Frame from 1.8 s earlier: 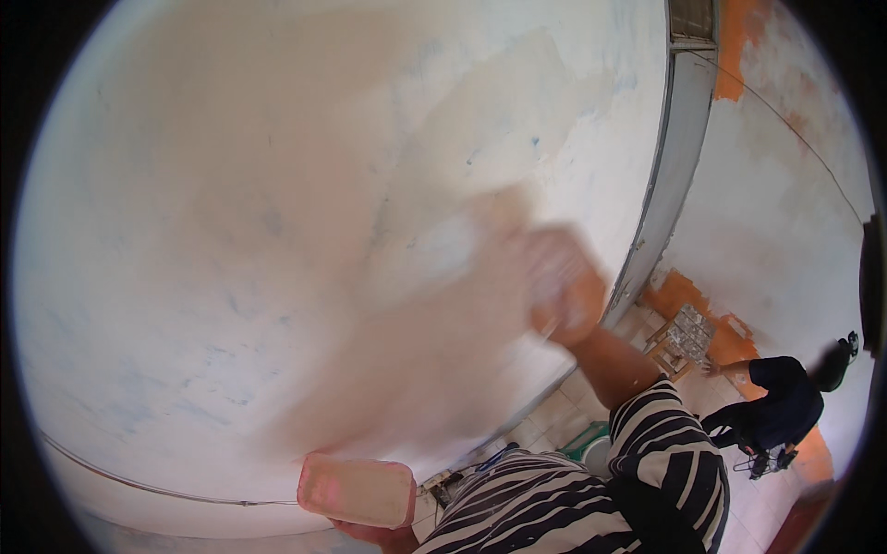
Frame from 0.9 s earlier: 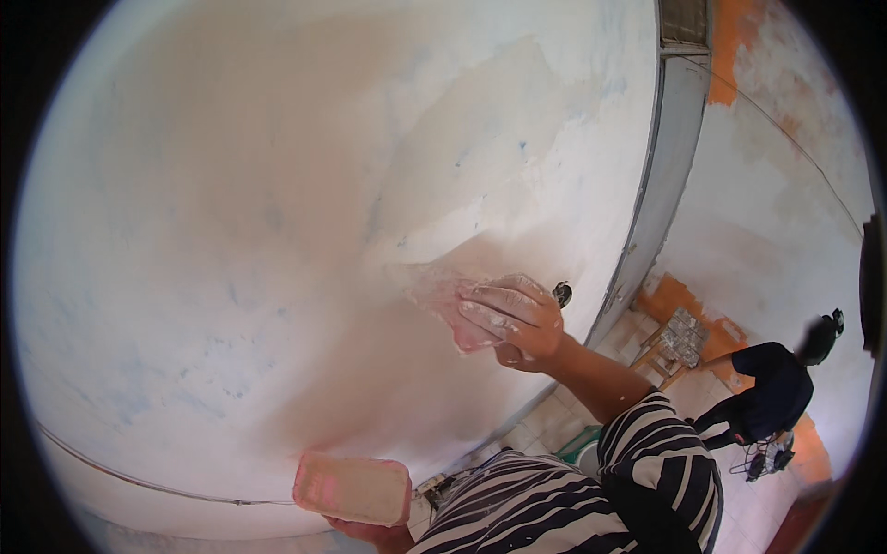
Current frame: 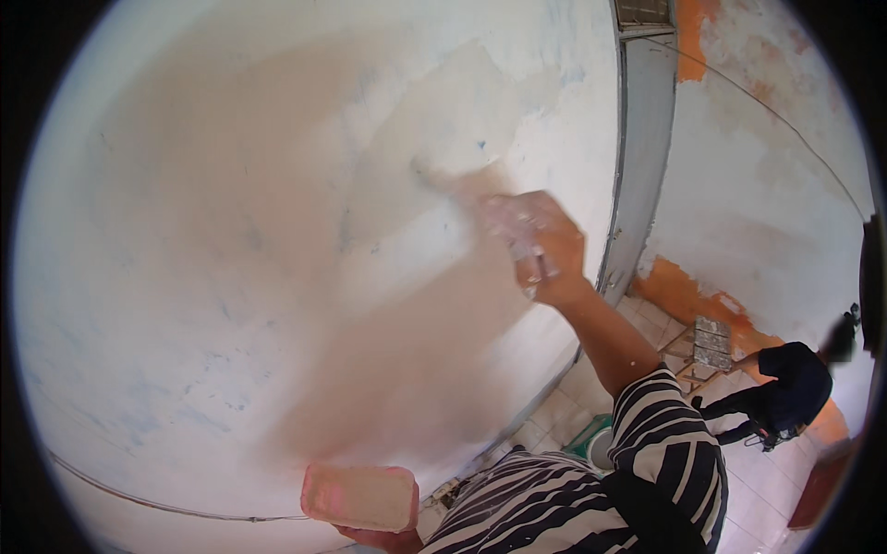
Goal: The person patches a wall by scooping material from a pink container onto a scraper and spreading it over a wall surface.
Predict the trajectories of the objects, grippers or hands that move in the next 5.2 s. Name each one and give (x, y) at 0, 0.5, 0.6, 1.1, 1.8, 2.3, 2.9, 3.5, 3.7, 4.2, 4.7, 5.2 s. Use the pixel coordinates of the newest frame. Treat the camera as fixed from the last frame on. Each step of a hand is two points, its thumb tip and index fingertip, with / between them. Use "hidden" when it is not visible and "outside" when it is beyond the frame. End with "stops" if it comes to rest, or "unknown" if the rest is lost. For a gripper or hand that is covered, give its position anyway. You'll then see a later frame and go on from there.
pink plastic container: (360, 497) (366, 484) (366, 479) (385, 472) (390, 454) (397, 444) (384, 458) (372, 470) (376, 469) (382, 466) (335, 472) (302, 480)
flat red putty scraper: (478, 205) (525, 190) (596, 137) (589, 160) (482, 235) (568, 155) (553, 147) (451, 260) (523, 230) (529, 217) (377, 391) (332, 482)
left hand: (332, 498)/(347, 487) (341, 485)/(360, 480) (345, 481)/(364, 476) (361, 472)/(378, 459) (370, 458)/(384, 441) (373, 446)/(386, 426) (360, 461)/(379, 445) (348, 469)/(365, 453) (352, 469)/(370, 458) (360, 463)/(377, 458) (303, 484)/(311, 464) (278, 496)/(283, 476)
right hand: (541, 203)/(534, 181) (551, 217)/(548, 204) (590, 170)/(587, 155) (579, 191)/(583, 175) (526, 240)/(517, 227) (571, 181)/(572, 163) (554, 190)/(553, 170) (486, 285)/(478, 274) (529, 257)/(525, 243) (522, 262)/(520, 247) (390, 393)/(385, 376) (348, 484)/(340, 482)

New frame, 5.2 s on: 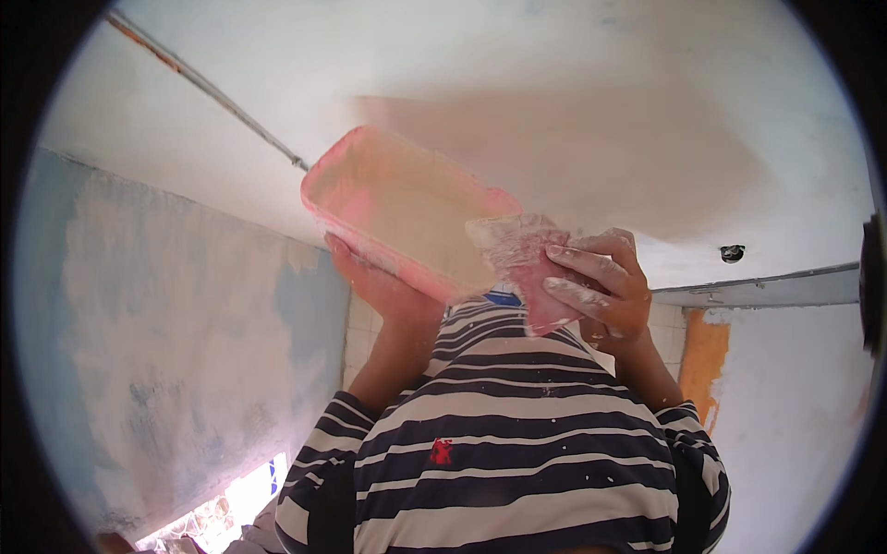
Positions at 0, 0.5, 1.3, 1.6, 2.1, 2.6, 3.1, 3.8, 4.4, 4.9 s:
pink plastic container: (409, 215) (401, 218) (387, 221) (397, 224) (422, 211) (455, 215) (473, 212) (504, 215) outside outside
flat red putty scraper: (528, 266) (580, 258) (578, 269) (576, 252) (590, 254) (598, 231) (593, 245) (659, 255) hidden hidden
left hand: (326, 234)/(360, 187) (321, 247)/(349, 197) (304, 257)/(330, 207) (318, 254)/(349, 199) (337, 246)/(365, 194) (370, 232)/(401, 190) (424, 237)/(422, 196) (445, 244)/(439, 207) outside/(422, 529) outside/(519, 535)
right hand: (572, 294)/(558, 279) (602, 290)/(593, 276) (595, 293)/(587, 276) (605, 245)/(602, 223) (621, 243)/(611, 219) (622, 234)/(609, 203) (611, 238)/(598, 213) (679, 248)/(661, 220) unknown

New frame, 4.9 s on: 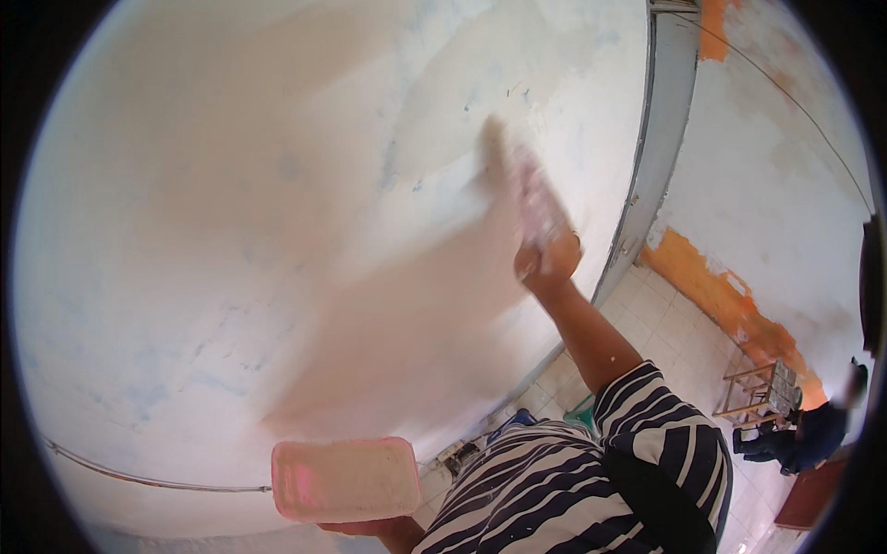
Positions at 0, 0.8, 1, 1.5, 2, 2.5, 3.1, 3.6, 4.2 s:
pink plastic container: (345, 479) (364, 410) (420, 351) (435, 353) (438, 322) (456, 325) (466, 315) (453, 311) (364, 465)
flat red putty scraper: (534, 194) (564, 85) (567, 50) (541, 90) (573, 77) (637, 34) (574, 65) (540, 103) (487, 208)
left hand: (306, 489)/(317, 445) (312, 430)/(328, 377) (362, 362)/(377, 309) (375, 388)/(381, 329) (381, 369)/(397, 305) (401, 364)/(414, 307) (410, 355)/(419, 296) (402, 353)/(409, 299) (329, 491)/(334, 451)
right hand: (526, 210)/(517, 183) (565, 115)/(562, 85) (578, 96)/(568, 72) (582, 114)/(566, 81) (599, 101)/(588, 70) (629, 67)/(620, 47) (597, 97)/(586, 73) (580, 111)/(562, 85) (515, 247)/(497, 229)

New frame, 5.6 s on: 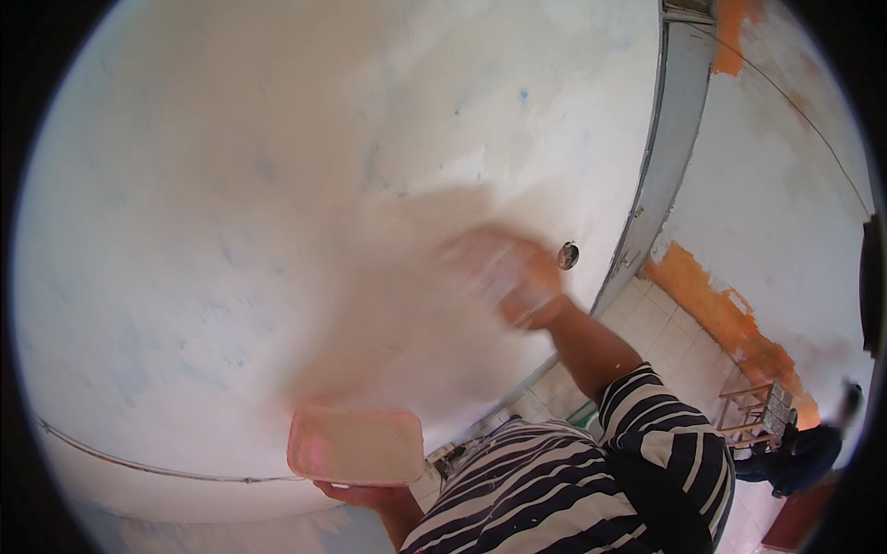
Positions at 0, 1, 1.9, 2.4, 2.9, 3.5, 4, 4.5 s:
pink plastic container: (356, 445) (363, 432) (378, 413) (374, 410) (378, 420) (301, 461) (307, 467) (306, 467)
flat red putty scraper: (468, 259) (505, 185) (559, 112) (537, 112) (501, 173) (346, 437) (314, 462) (326, 469)
left hand: (314, 475)/(323, 432) (317, 462)/(336, 418) (327, 441)/(350, 390) (323, 440)/(343, 394) (326, 450)/(347, 403) (274, 480)/(273, 453) (274, 479)/(274, 454) (280, 486)/(280, 463)
right hand: (503, 266)/(478, 246) (548, 197)/(540, 179) (562, 150)/(561, 118) (537, 156)/(536, 127) (503, 219)/(492, 199) (362, 439)/(352, 426) (328, 458)/(301, 454) (337, 460)/(314, 455)

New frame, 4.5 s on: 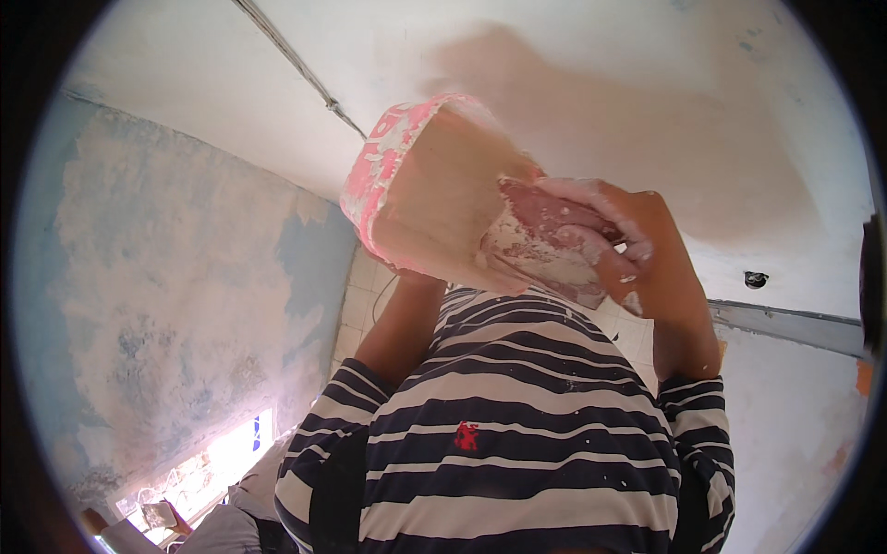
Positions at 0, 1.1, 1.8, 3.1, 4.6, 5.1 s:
pink plastic container: (437, 194) (658, 200) (663, 185) (645, 189) (631, 193) (615, 194)
left hand: (347, 205)/(383, 156) (584, 126)/(642, 95) (595, 134)/(643, 106) (572, 148)/(623, 109) (539, 156)/(611, 120) (518, 161)/(595, 119)

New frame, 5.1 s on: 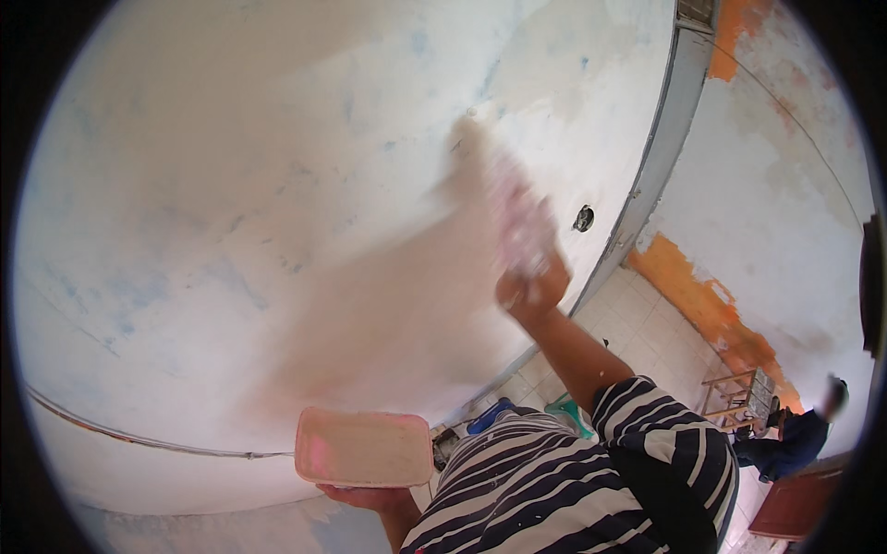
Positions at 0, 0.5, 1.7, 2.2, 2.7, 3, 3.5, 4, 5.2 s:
pink plastic container: (363, 447) (394, 428) (334, 451) (416, 428) (440, 413) (424, 419) (394, 447) (442, 415) (454, 390)
flat red putty scraper: (507, 194) (614, 68) (486, 154) (595, 79) (598, 116) (536, 136) (537, 185) (585, 109) (512, 196)
left hand: (316, 473)/(332, 426) (332, 475)/(347, 413) (292, 480)/(303, 436) (351, 482)/(363, 409) (371, 461)/(390, 398) (357, 461)/(375, 399) (337, 482)/(352, 431) (372, 460)/(388, 401) (398, 440)/(402, 385)
right hand: (508, 243)/(496, 217) (617, 133)/(613, 102) (500, 205)/(499, 183) (618, 126)/(611, 95) (601, 159)/(599, 133) (572, 183)/(559, 148) (567, 217)/(554, 185) (595, 174)/(578, 138) (551, 221)/(527, 202)

